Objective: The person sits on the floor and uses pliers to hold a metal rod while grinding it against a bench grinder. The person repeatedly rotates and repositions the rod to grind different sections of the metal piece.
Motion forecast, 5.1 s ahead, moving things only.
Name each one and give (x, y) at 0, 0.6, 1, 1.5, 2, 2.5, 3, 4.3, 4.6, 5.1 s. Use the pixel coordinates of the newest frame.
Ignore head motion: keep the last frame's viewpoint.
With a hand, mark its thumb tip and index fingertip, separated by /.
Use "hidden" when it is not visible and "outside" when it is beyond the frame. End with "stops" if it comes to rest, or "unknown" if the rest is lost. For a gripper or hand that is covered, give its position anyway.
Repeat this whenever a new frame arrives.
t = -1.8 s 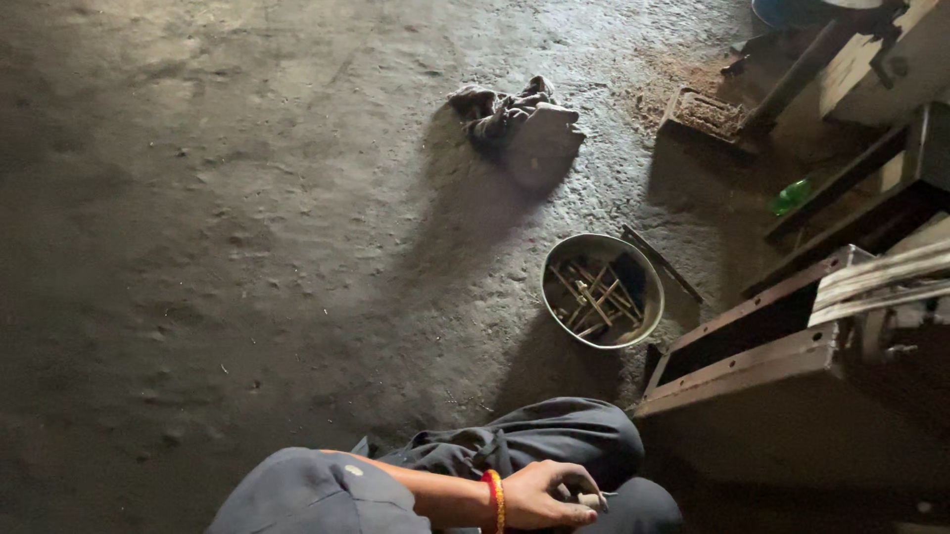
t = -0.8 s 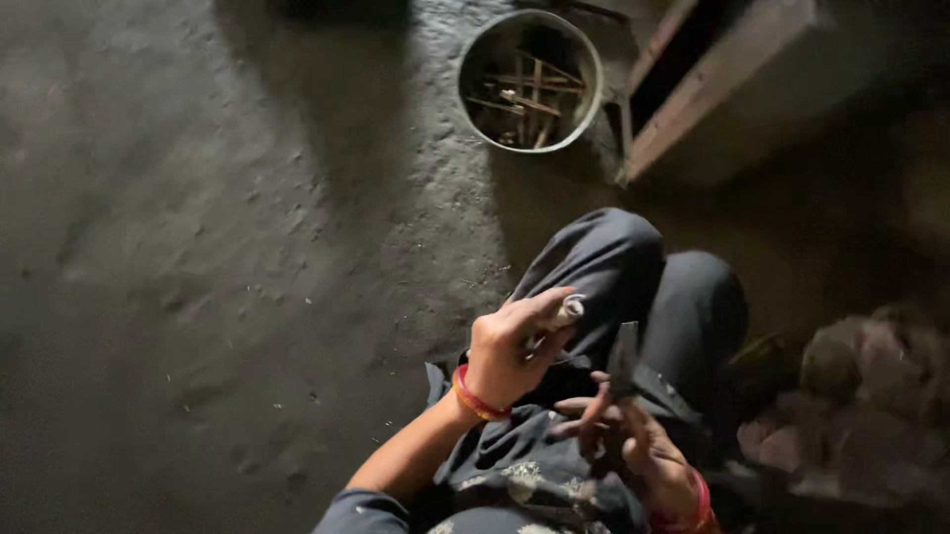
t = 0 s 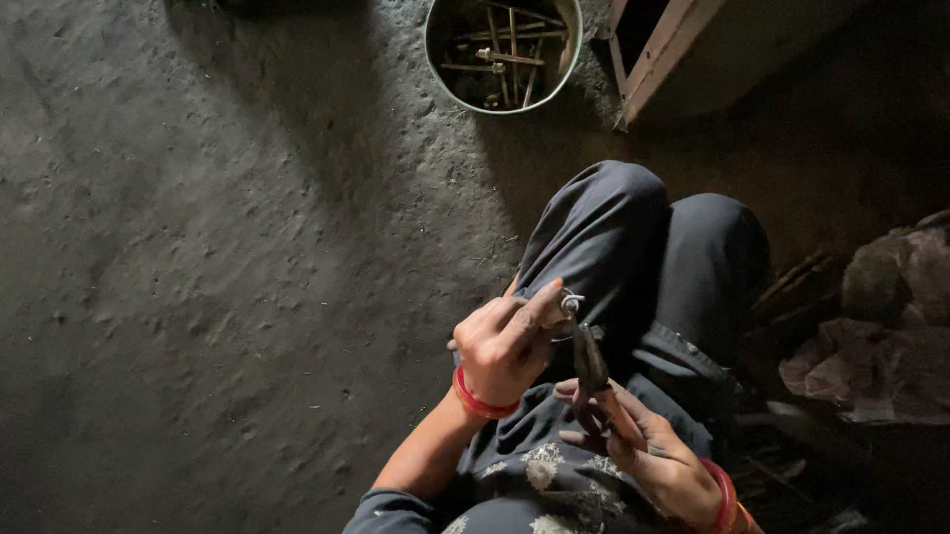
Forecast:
brass rod with a collared end: (552, 314) (551, 319) (548, 308) (559, 311) (558, 320) (532, 309) (520, 326) (489, 287) (498, 291) (483, 288)
red-handled needle-nose pliers: (597, 389) (589, 387) (587, 379) (580, 384) (563, 386) (576, 417) (593, 429) (626, 399) (628, 393) (598, 377)
curled metal strip: (572, 303) (568, 308) (565, 299) (574, 303) (571, 316) (557, 321) (569, 363) (554, 289) (574, 311) hidden
left hand: (539, 327)/(555, 281) (556, 321)/(556, 286) (538, 311)/(552, 281) (553, 314)/(560, 286) (570, 317)/(555, 298) (573, 312)/(553, 302) (560, 338)/(557, 326) (541, 260)/(524, 256) (561, 267)/(549, 275) (561, 262)/(541, 284)
right hand: (614, 437)/(582, 378) (596, 431)/(572, 377) (601, 423)/(571, 376) (615, 432)/(559, 404) (594, 409)/(550, 391) (639, 432)/(562, 416) (635, 432)/(605, 486) (654, 431)/(612, 418) (666, 419)/(617, 437) (628, 394)/(591, 416)

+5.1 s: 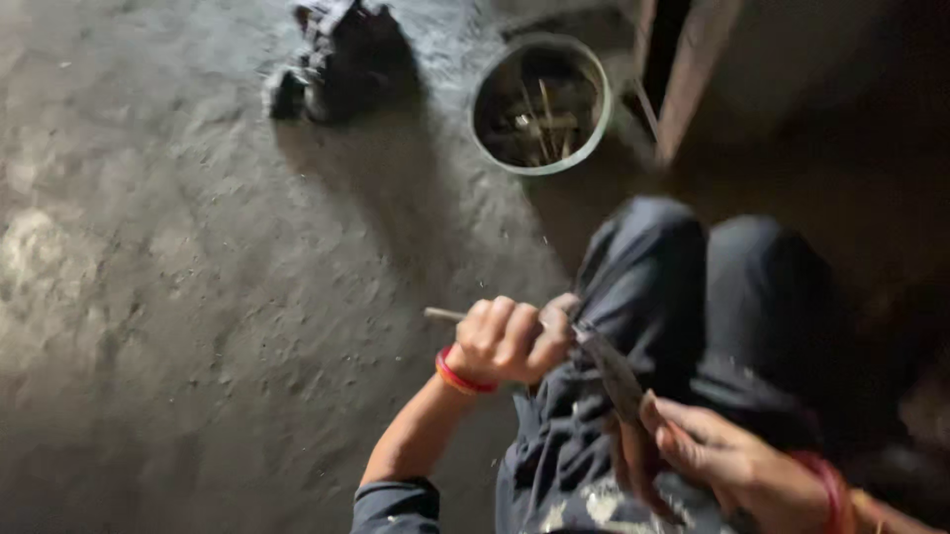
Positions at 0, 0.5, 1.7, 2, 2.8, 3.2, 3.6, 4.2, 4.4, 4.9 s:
brass rod with a collared end: (502, 322) (523, 313) (488, 319) (471, 319) (511, 327) (529, 325) (524, 348) (547, 330) (555, 317) (675, 322)
red-handled needle-nose pliers: (631, 406) (657, 347) (705, 307) (626, 398) (573, 387) (580, 395) (607, 418) (704, 306) (725, 334) (912, 325)
curled metal strip: hidden hidden (553, 313) (552, 310) (583, 346) (595, 348) (582, 396) (629, 346) (641, 314) (730, 309)
left hand: (573, 295)/(553, 316) (580, 309)/(559, 313) (545, 304)/(521, 304) (522, 281)/(507, 294) (557, 303)/(543, 307) (585, 317)/(561, 307) (591, 350)/(557, 357) (597, 370)/(589, 352) (613, 350)/(601, 321) (739, 375)/(717, 344)
right hand: (658, 423)/(630, 448) (618, 369)/(604, 354) (716, 298)/(708, 285) (635, 436)/(598, 426) (558, 427)/(542, 435) (576, 424)/(568, 445) (596, 458)/(594, 439) (700, 295)/(728, 293) (715, 278)/(719, 281) (942, 310)/(925, 244)

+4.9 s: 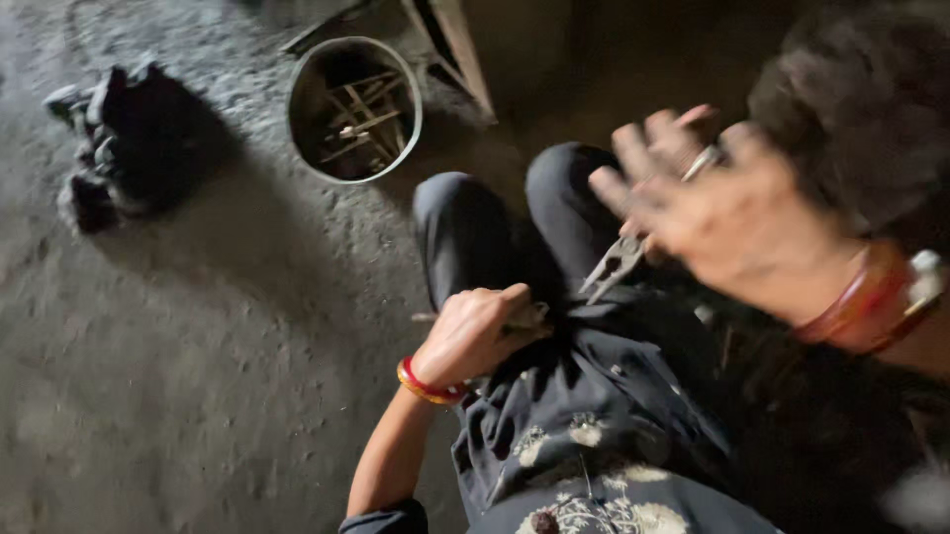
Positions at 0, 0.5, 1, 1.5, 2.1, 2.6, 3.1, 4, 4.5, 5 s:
brass rod with a collared end: (482, 316) (562, 266) (561, 287) (514, 291) (490, 265) (481, 233) (485, 250) (484, 250) (486, 250) (492, 252)
curled metal strip: (514, 285) (587, 240) (624, 244) (583, 259) (519, 272) (519, 251) hidden hidden hidden hidden
left hand: (552, 336)/(525, 317) (588, 273)/(591, 245) (607, 283)/(621, 250) (559, 285)/(562, 251) (491, 265)/(506, 237) (512, 245)/(490, 215) (513, 259)/(503, 228) (508, 260)/(502, 225) (501, 257)/(498, 224) (510, 257)/(502, 219)
right hand: (654, 213)/(612, 165) (741, 221)/(750, 226) (684, 200)/(666, 191) (574, 297)/(561, 246) (541, 261)/(523, 250) (535, 219)/(517, 200) (505, 246)/(534, 235) (505, 256)/(528, 236) (494, 260)/(528, 241) (499, 254)/(529, 251)

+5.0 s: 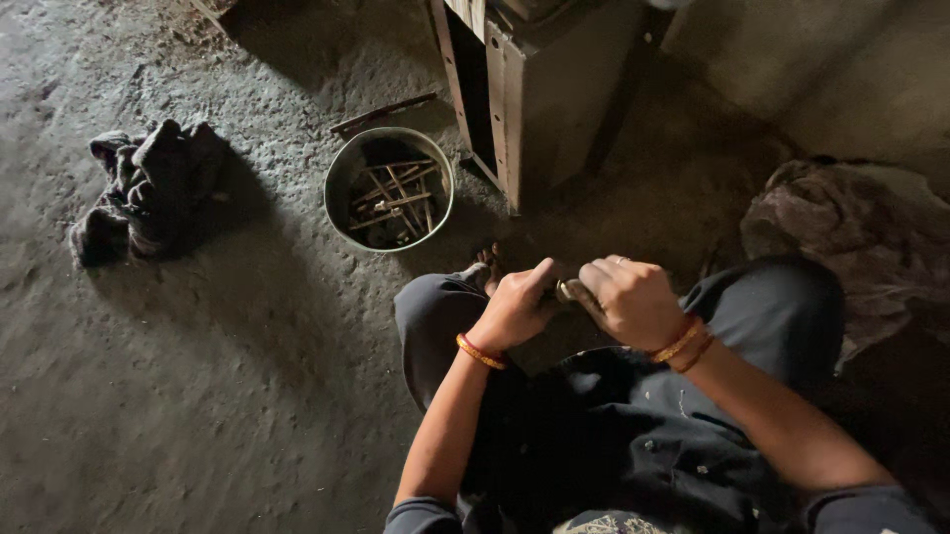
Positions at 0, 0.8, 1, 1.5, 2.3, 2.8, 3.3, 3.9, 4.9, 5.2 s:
brass rod with a collared end: (554, 292) (552, 222) (568, 193) (593, 132) (598, 123) (601, 125) (598, 125) (599, 125) (607, 131) (611, 131)
left hand: (560, 302)/(560, 267) (573, 202)/(562, 172) (611, 161)/(598, 134) (652, 101)/(630, 90) (657, 80)/(634, 73) (656, 84)/(630, 90) (652, 90)/(628, 90) (650, 95)/(640, 81) (650, 100)/(636, 102) (646, 106)/(640, 98)
right hand: (567, 290)/(594, 288) (551, 259)/(546, 247) (548, 239)/(542, 219) (553, 200)/(543, 162) (559, 196)/(545, 163) (560, 196)/(552, 156) (560, 195)/(552, 165) (574, 196)/(553, 180) (586, 200)/(570, 176) (593, 195)/(584, 160)

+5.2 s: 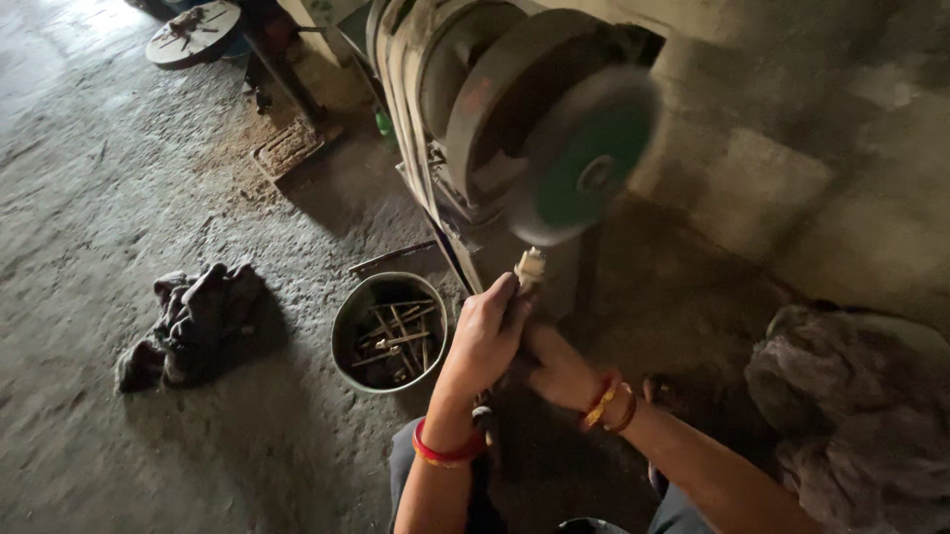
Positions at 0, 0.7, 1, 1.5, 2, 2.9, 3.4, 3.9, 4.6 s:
brass rod with a collared end: (514, 309) (499, 334) (498, 326) (491, 298) (550, 260) (574, 248) stops
left hand: (528, 297)/(524, 289) (513, 344)/(523, 318) (504, 338)/(509, 310) (507, 309)/(505, 294) (540, 252)/(561, 250) (560, 236)/(585, 242) stops
right hand: (510, 358)/(502, 326) (522, 343)/(517, 331) (520, 335)/(533, 313) (514, 312)/(510, 275) (575, 288)/(575, 268) (594, 271)/(601, 257) (599, 266)/(607, 258) (592, 278)/(588, 259) (587, 269)/(598, 260)

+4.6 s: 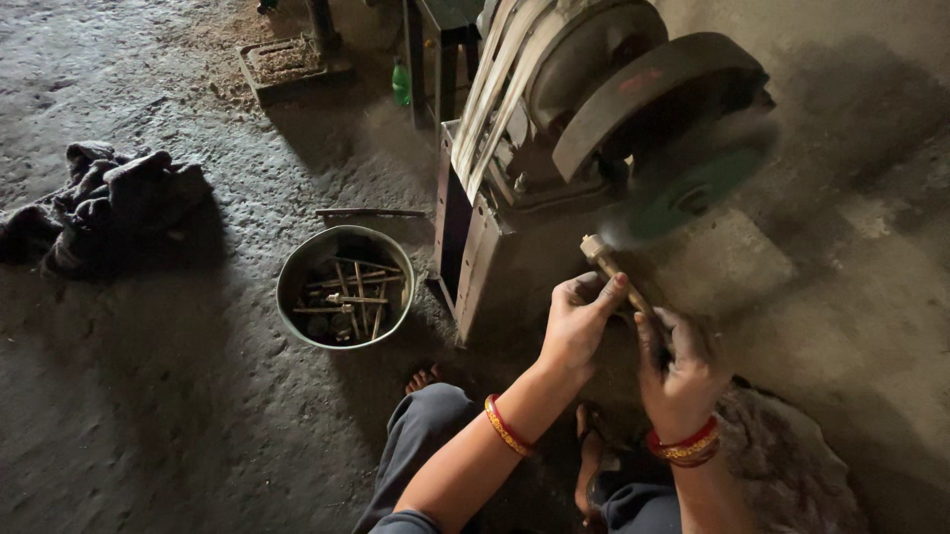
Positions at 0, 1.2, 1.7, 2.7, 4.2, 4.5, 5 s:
left hand: (623, 275)/(630, 285) (628, 281)/(638, 286) (626, 277)/(635, 281) (629, 280)/(640, 280) (636, 281)/(648, 282) (636, 275)/(650, 285) (640, 274)/(657, 285)
right hand: (644, 315)/(655, 309) (670, 331)/(675, 310) (661, 318)/(678, 312) (663, 320)/(675, 316) (656, 314)/(668, 320) (649, 322)/(668, 313) (664, 327)/(668, 311)

